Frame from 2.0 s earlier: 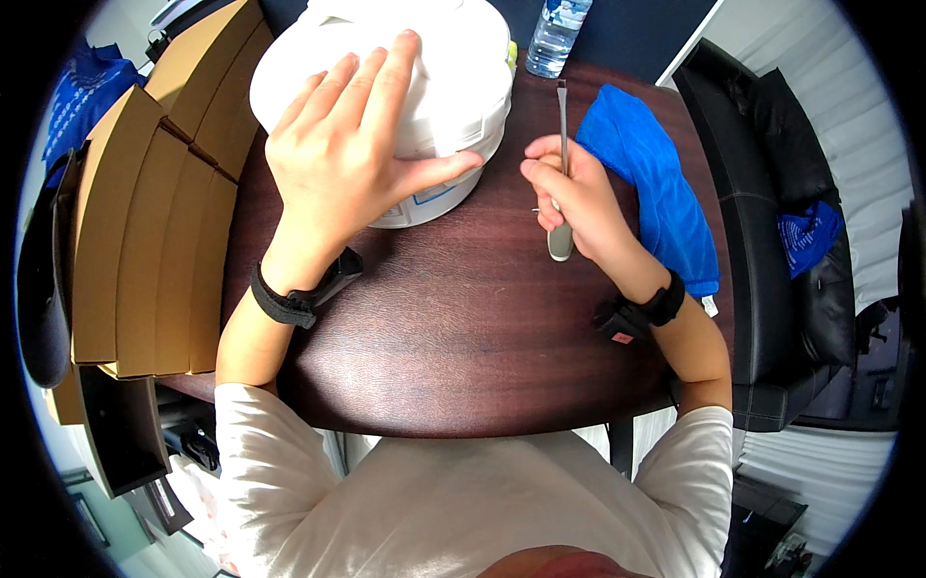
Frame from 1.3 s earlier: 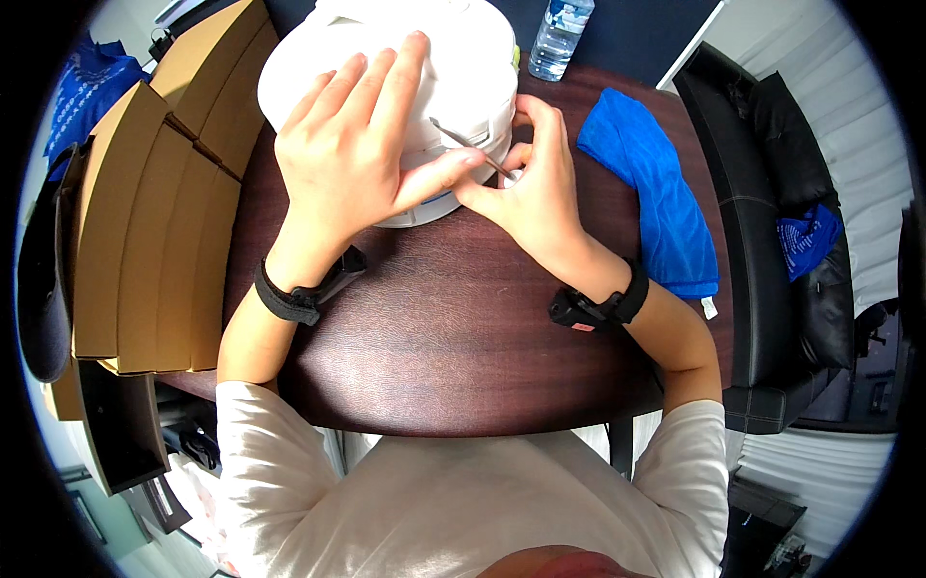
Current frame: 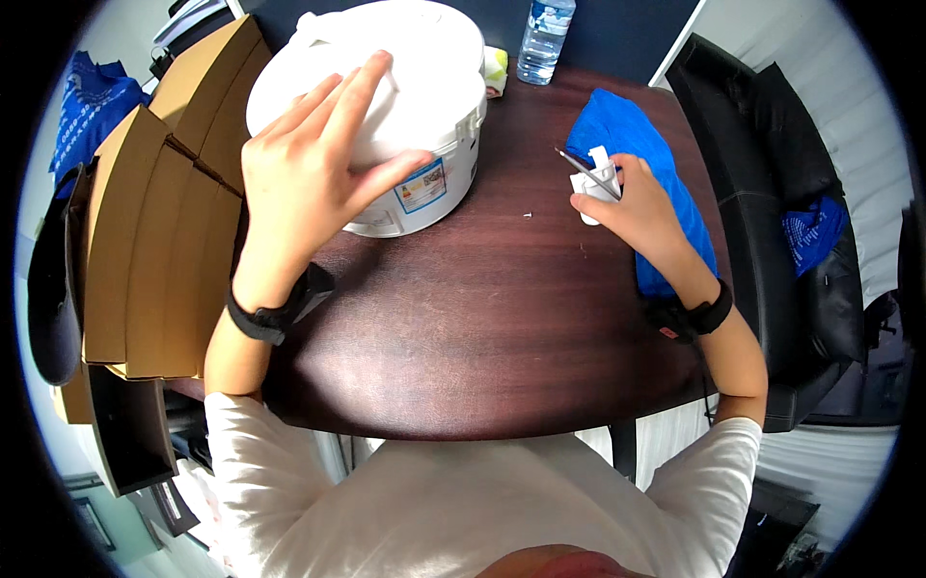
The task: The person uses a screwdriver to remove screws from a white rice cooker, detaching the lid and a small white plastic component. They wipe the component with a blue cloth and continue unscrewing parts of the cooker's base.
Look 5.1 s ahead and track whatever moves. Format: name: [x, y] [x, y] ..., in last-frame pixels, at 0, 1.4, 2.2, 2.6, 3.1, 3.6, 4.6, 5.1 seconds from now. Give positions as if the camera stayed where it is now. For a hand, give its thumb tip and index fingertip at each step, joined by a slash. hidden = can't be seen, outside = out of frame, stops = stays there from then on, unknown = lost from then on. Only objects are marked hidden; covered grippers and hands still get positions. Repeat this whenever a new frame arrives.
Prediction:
white rice cooker body: [405, 173] [426, 189] [405, 171] [415, 168] [408, 177] [397, 177] [429, 173] [411, 175]
white rice cooker lid: [368, 79] [387, 89] [408, 83] [414, 82] [395, 79] [340, 82] [392, 75] [397, 62]
small white plastic component: [595, 188] [575, 210] stops
gray-handled screwdriver: [599, 182] [610, 132] [588, 175] [600, 186] [615, 167] [543, 126] [536, 151] [572, 193]
left hand: [418, 151]/[395, 54] [457, 130]/[399, 102] outside/[385, 25] outside/[378, 23] outside/[363, 27] outside/[295, 44] [358, 38]/[357, 13] [360, 12]/outside
right hand: [575, 198]/[615, 165] [591, 103]/[573, 116] [561, 155]/[553, 172] [574, 162]/[564, 176] [590, 134]/[579, 149] [544, 127]/[558, 160] [499, 100]/[497, 139] [550, 152]/[545, 197]

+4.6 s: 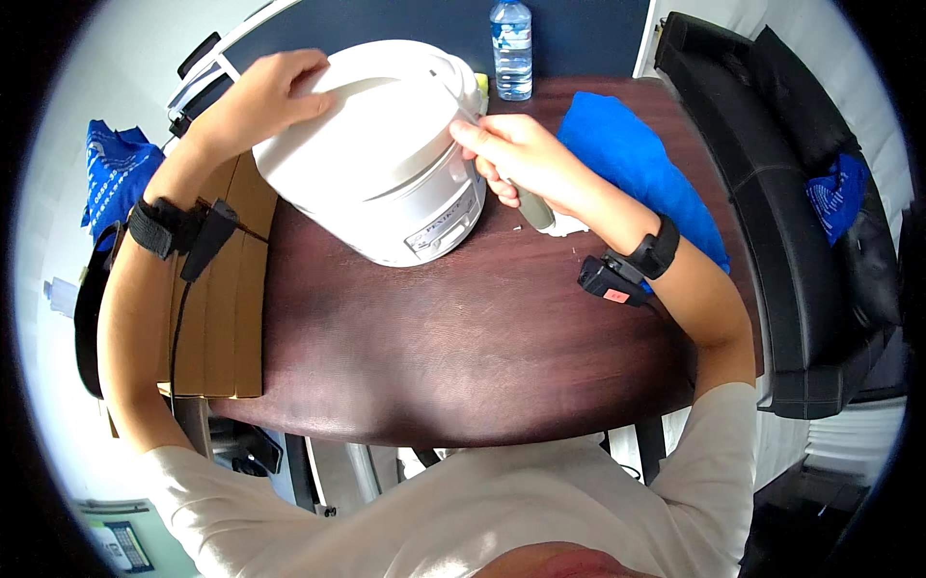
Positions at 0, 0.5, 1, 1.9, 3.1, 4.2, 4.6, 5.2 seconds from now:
white rice cooker body: [405, 202] [380, 208] [376, 218] [350, 264] [338, 257] stops
white rice cooker lid: [370, 121] [372, 109] [351, 129] [307, 182] [318, 195] [249, 147] [201, 154] [212, 143]
gray-handled screwdriver: [499, 166] [539, 200] [565, 176] [471, 216] [485, 205] [466, 205] [488, 180] [567, 136]
left hand: [330, 97]/[328, 75] [324, 77]/[341, 47] [297, 80]/[324, 64] [258, 120]/[270, 111] [269, 143]/[297, 107] [227, 137]/[231, 107] [184, 177]/[180, 150] [290, 109]/[312, 67]
right hand: [452, 128]/[465, 162] [511, 164]/[519, 207] [540, 131]/[546, 169] [459, 220]/[488, 233] [495, 216]/[497, 218] [465, 215]/[506, 215] [491, 188]/[534, 200] [531, 76]/[539, 120]

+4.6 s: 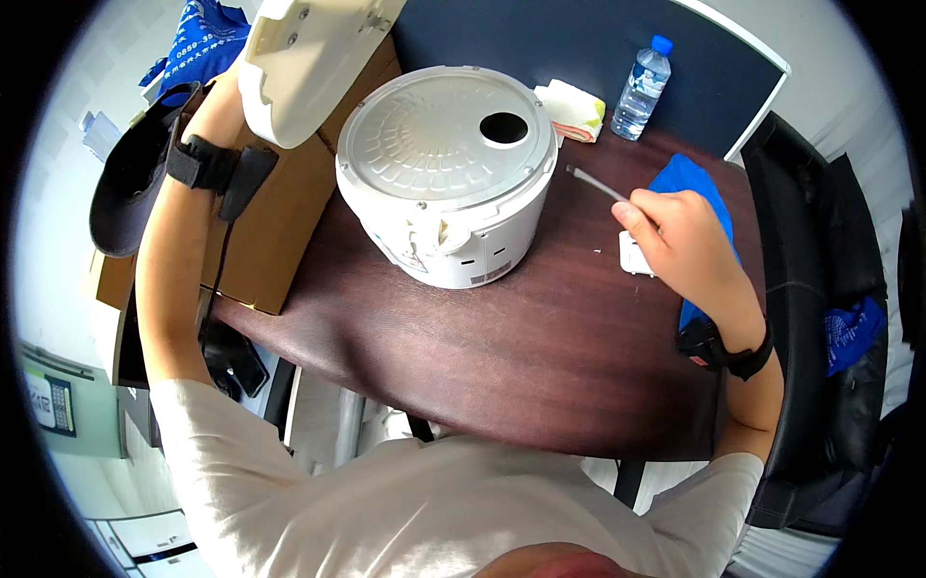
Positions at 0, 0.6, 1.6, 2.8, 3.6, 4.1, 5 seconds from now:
white rice cooker body: [449, 181] [449, 181] [451, 167] [422, 137] stops
white rice cooker lid: [315, 55] [379, 41] [741, 180] [742, 219] [735, 213] stops
small white plastic component: [635, 253] [635, 253] [635, 253] [635, 253] [635, 253] [641, 252] [620, 219]
gray-handled screwdriver: [619, 199] [718, 201] [777, 276] [752, 316] [577, 323] stops
blue cloth: [697, 199] [697, 199] [697, 199] [697, 199] [697, 199] [701, 245] [647, 242]
left hand: [298, 67]/[302, 40] [517, 55]/[530, 30] [483, 251]/[522, 176] [591, 253]/[592, 239] [575, 230]/[574, 227] [629, 245]/[623, 228] [617, 236]/[629, 233]
right hand: [615, 207]/[641, 231] [697, 137]/[680, 171] [773, 235]/[766, 246] [749, 272]/[740, 287] [661, 302]/[667, 284] [689, 258]/[704, 268] [631, 235]/[638, 212]

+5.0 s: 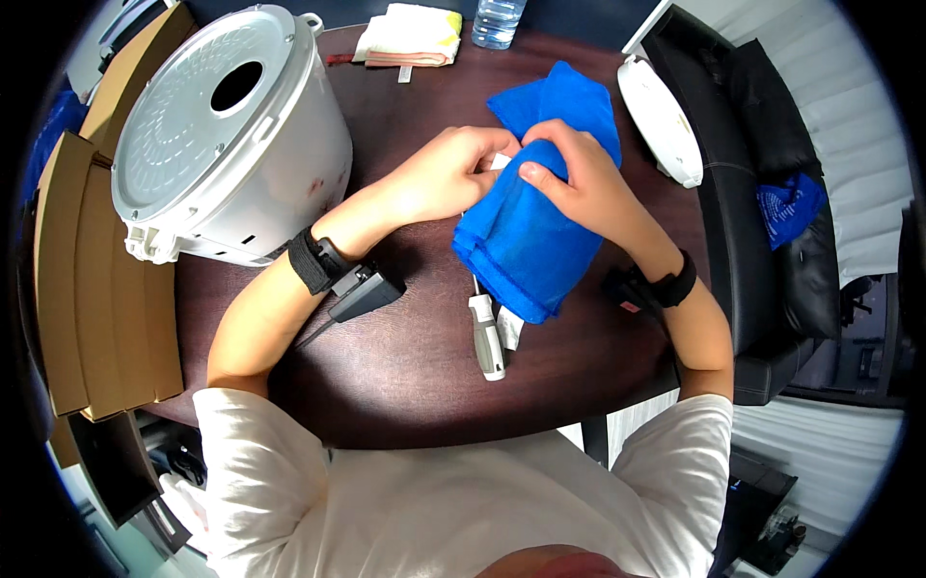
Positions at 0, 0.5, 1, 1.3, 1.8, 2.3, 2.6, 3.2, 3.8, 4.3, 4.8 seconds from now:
small white plastic component: [501, 162] [528, 156] [486, 129] [482, 130] [468, 120] [483, 114] [484, 103] [503, 160] [510, 181] [522, 165] [527, 174]
blue cloth: [543, 210] [561, 219] [557, 209] [571, 199] [566, 202] [600, 196] [654, 182] [582, 247] [576, 254] [581, 271] [580, 281]
left hand: [504, 177]/[519, 170] [513, 149]/[521, 139] [483, 120]/[486, 110] [478, 115]/[480, 106] [464, 108]/[468, 97] [479, 93]/[487, 80] [481, 81]/[496, 63] [514, 144]/[529, 108] [528, 168]/[544, 107] [521, 180]/[554, 102] [516, 198]/[559, 109]
right hand: [522, 172]/[526, 140] [569, 163]/[574, 146] [592, 191]/[586, 173] [625, 214]/[615, 214] [512, 162]/[527, 125] [628, 87]/[630, 96] [771, 101]/[771, 110] [550, 157]/[552, 141] [549, 164]/[555, 143] [548, 183]/[557, 159] [538, 198]/[556, 177]

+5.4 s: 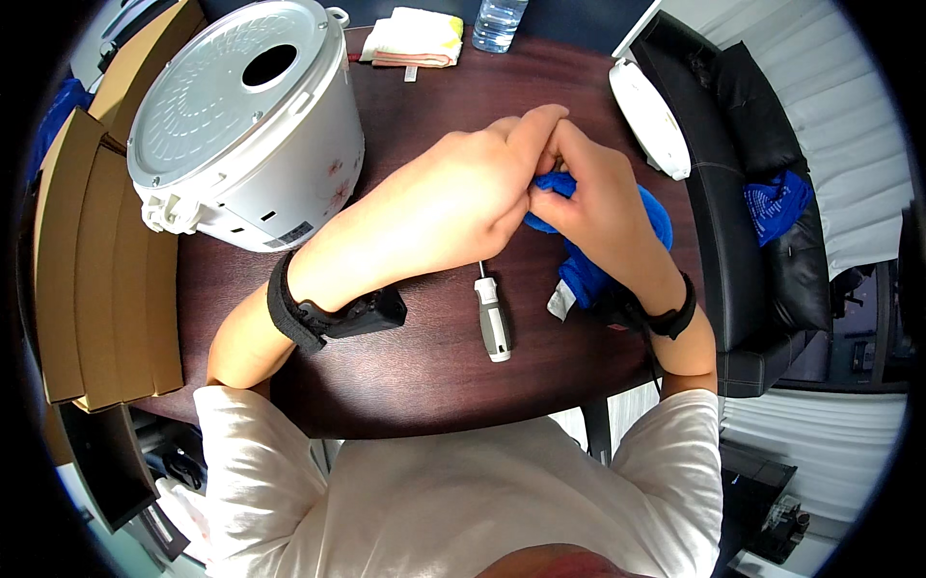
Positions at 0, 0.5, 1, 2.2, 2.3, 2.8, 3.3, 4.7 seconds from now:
small white plastic component: hidden hidden [522, 151] [496, 163] [504, 158] [482, 158] [489, 147] [455, 76]
blue cloth: [587, 253] [582, 254] [584, 243] [582, 238] [582, 243] [579, 207] [579, 242] [567, 212]
left hand: [515, 184]/[562, 107] [506, 185]/[555, 103] [505, 168]/[542, 60] [492, 145]/[535, 54] [496, 151]/[540, 62] [480, 134]/[520, 61] [490, 103]/[511, 57] [443, 35]/[450, 17]
right hand: [526, 188]/[545, 163] [534, 168]/[553, 147] [549, 170]/[572, 154] [533, 166]/[553, 148] [523, 170]/[541, 150] [552, 116]/[573, 109] [518, 169]/[536, 155] [474, 182]/[464, 167]

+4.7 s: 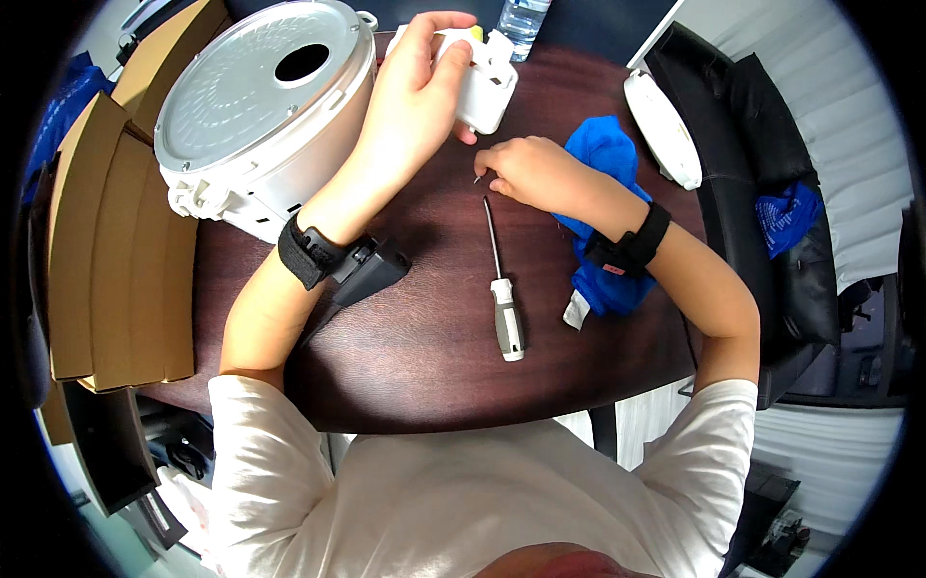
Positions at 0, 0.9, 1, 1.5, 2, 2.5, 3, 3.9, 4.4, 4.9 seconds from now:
small white plastic component: [479, 82] [475, 59] [477, 59] [482, 68] [489, 73] stops
small metal screw: [477, 178] [512, 78] [518, 61] hidden hidden hidden hidden [510, 54] stops
left hand: [469, 43]/[474, 26] [458, 30]/[459, 10] [459, 32]/[460, 13] [467, 41]/[465, 26] [474, 44]/[472, 28] [473, 47]/[465, 24] [474, 51]/[475, 27] [495, 63]/[491, 23] [499, 68]/[494, 27] [501, 72]/[495, 30]
right hand: [493, 186]/[483, 171] [521, 85]/[522, 82] [519, 68]/[521, 61] [494, 52]/[507, 44] [501, 52]/[514, 39] [499, 58]/[509, 68] [500, 60]/[512, 75] [510, 54]/[500, 54] [508, 61]/[511, 64] [505, 64]/[515, 69]

